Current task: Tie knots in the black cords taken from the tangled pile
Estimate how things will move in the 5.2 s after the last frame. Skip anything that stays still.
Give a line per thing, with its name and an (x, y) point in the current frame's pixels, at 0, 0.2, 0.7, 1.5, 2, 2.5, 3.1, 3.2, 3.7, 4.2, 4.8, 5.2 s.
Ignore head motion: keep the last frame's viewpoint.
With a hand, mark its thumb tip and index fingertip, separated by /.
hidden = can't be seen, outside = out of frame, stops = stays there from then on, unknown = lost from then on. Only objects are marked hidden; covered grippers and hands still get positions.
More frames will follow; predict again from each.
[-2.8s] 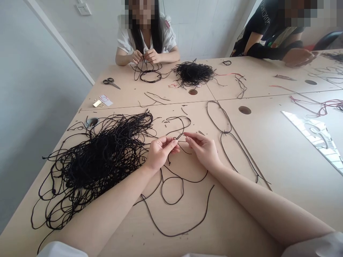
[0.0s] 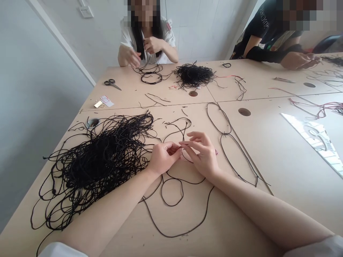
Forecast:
black cord with knotted ends: (181, 146) (183, 147) (169, 152) (177, 141) (180, 143) (179, 143) (179, 143) (179, 142) (182, 145) (184, 146) (180, 143) (179, 142)
left hand: (183, 150)/(183, 153) (184, 152)/(183, 155) (180, 150)/(181, 153) (177, 140)/(178, 141) (181, 144)/(182, 145) (179, 143)/(181, 144) (176, 143)/(178, 146) (178, 142)/(179, 145) (184, 148)/(184, 150) (184, 148)/(186, 147) (178, 143)/(180, 144) (178, 142)/(179, 144)
right hand: (186, 146)/(180, 145) (193, 139)/(188, 139) (175, 165)/(170, 156) (191, 142)/(189, 144) (185, 143)/(182, 142) (185, 143)/(182, 143) (186, 143)/(184, 144) (186, 143)/(184, 144) (185, 142)/(183, 147) (187, 139)/(187, 145) (185, 143)/(182, 145) (186, 144)/(184, 147)

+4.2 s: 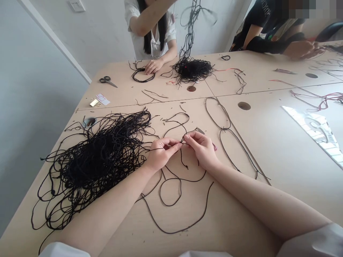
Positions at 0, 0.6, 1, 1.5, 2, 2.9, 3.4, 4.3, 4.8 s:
left hand: (182, 145)/(184, 144) (176, 140)/(178, 141) (175, 139)/(177, 140) (176, 139)/(176, 142) (179, 141)/(179, 143) stops
right hand: (185, 136)/(185, 142) (183, 140)/(181, 142) (184, 141)/(182, 144) (183, 141)/(178, 144) (182, 142)/(181, 141) (183, 140)/(179, 141) (182, 140)/(181, 141) (183, 140)/(188, 137) (182, 140)/(181, 141)

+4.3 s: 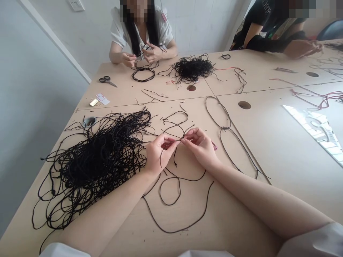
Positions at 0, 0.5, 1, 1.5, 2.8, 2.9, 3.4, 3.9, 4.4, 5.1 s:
black cord with knotted ends: (180, 139) (179, 139) (180, 141) (179, 141) (181, 146) (182, 146) (181, 146) (173, 138) (178, 145) (178, 140)
left hand: (179, 142)/(177, 141) (178, 142)/(178, 142) (178, 145)/(180, 145) (179, 142)/(178, 143) (182, 146)/(180, 150) (182, 147)/(180, 152) (180, 147)/(179, 150) (171, 139)/(170, 141) (177, 146)/(175, 149) (177, 142)/(176, 143)
right hand: (183, 139)/(188, 136) (182, 140)/(181, 140) (182, 141)/(186, 137) (181, 142)/(186, 137) (183, 139)/(183, 138) (184, 140)/(180, 134) (181, 142)/(178, 144) (187, 137)/(187, 136) (185, 139)/(184, 138) (179, 144)/(178, 137)

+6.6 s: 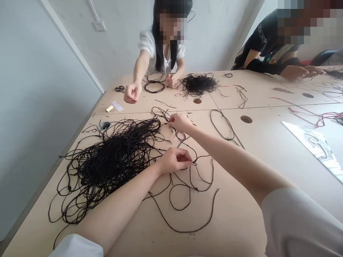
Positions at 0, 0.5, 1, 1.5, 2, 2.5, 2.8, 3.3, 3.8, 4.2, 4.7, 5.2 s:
black cord with knotted ends: (193, 165) (194, 162) (174, 157) (185, 143) (187, 143) (186, 144) (187, 144) (186, 144) stops
black cord necklace: (163, 115) (49, 87) hidden hidden hidden hidden hidden hidden hidden hidden hidden hidden
left hand: (194, 165)/(191, 165) (193, 163)/(190, 160) (184, 144)/(184, 147) (186, 143)/(185, 144) (184, 142)/(183, 142) (180, 142)/(178, 143) (185, 142)/(186, 143) (185, 142)/(183, 144) (184, 143)/(182, 146) (189, 147)/(188, 147) stops
right hand: (170, 124)/(170, 123) (69, 100)/(72, 105) (181, 146)/(176, 147) (188, 143)/(186, 145) (190, 143)/(188, 144) (190, 142)/(190, 145) (191, 143)/(188, 143) (190, 144)/(188, 146) (191, 145)/(191, 147) (191, 144)/(189, 145) (192, 141)/(192, 145) (189, 147)/(190, 146)

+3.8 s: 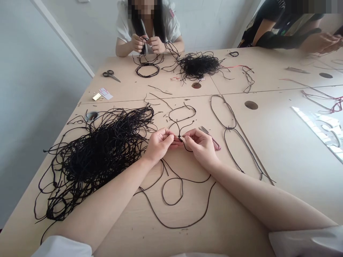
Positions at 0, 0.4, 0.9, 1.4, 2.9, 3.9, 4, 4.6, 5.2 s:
left hand: (176, 134)/(175, 137) (182, 139)/(182, 139) (181, 138)/(183, 141) (180, 138)/(181, 141) (183, 141)/(181, 144) (181, 138)/(180, 142) (180, 137)/(180, 142) (180, 137)/(180, 141) (179, 142)/(179, 144)

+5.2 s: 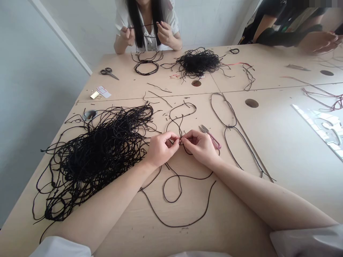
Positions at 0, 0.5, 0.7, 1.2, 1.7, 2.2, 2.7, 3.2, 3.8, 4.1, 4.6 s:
left hand: (179, 141)/(179, 142) (181, 141)/(181, 143) (183, 143)/(181, 147) (181, 137)/(179, 138) (181, 138)/(180, 139) (177, 141)/(178, 143) (177, 141)/(178, 143) (172, 138)/(174, 136) (180, 137)/(183, 141) (179, 138)/(180, 146) (179, 141)/(178, 150)
right hand: (183, 139)/(183, 142) (183, 135)/(182, 137) (186, 132)/(188, 138) (190, 128)/(184, 136) (183, 137)/(180, 139) (184, 142)/(185, 145) (185, 143)/(187, 147) (185, 139)/(184, 143) (184, 139)/(184, 137) (184, 140)/(183, 139) (185, 142)/(182, 142)

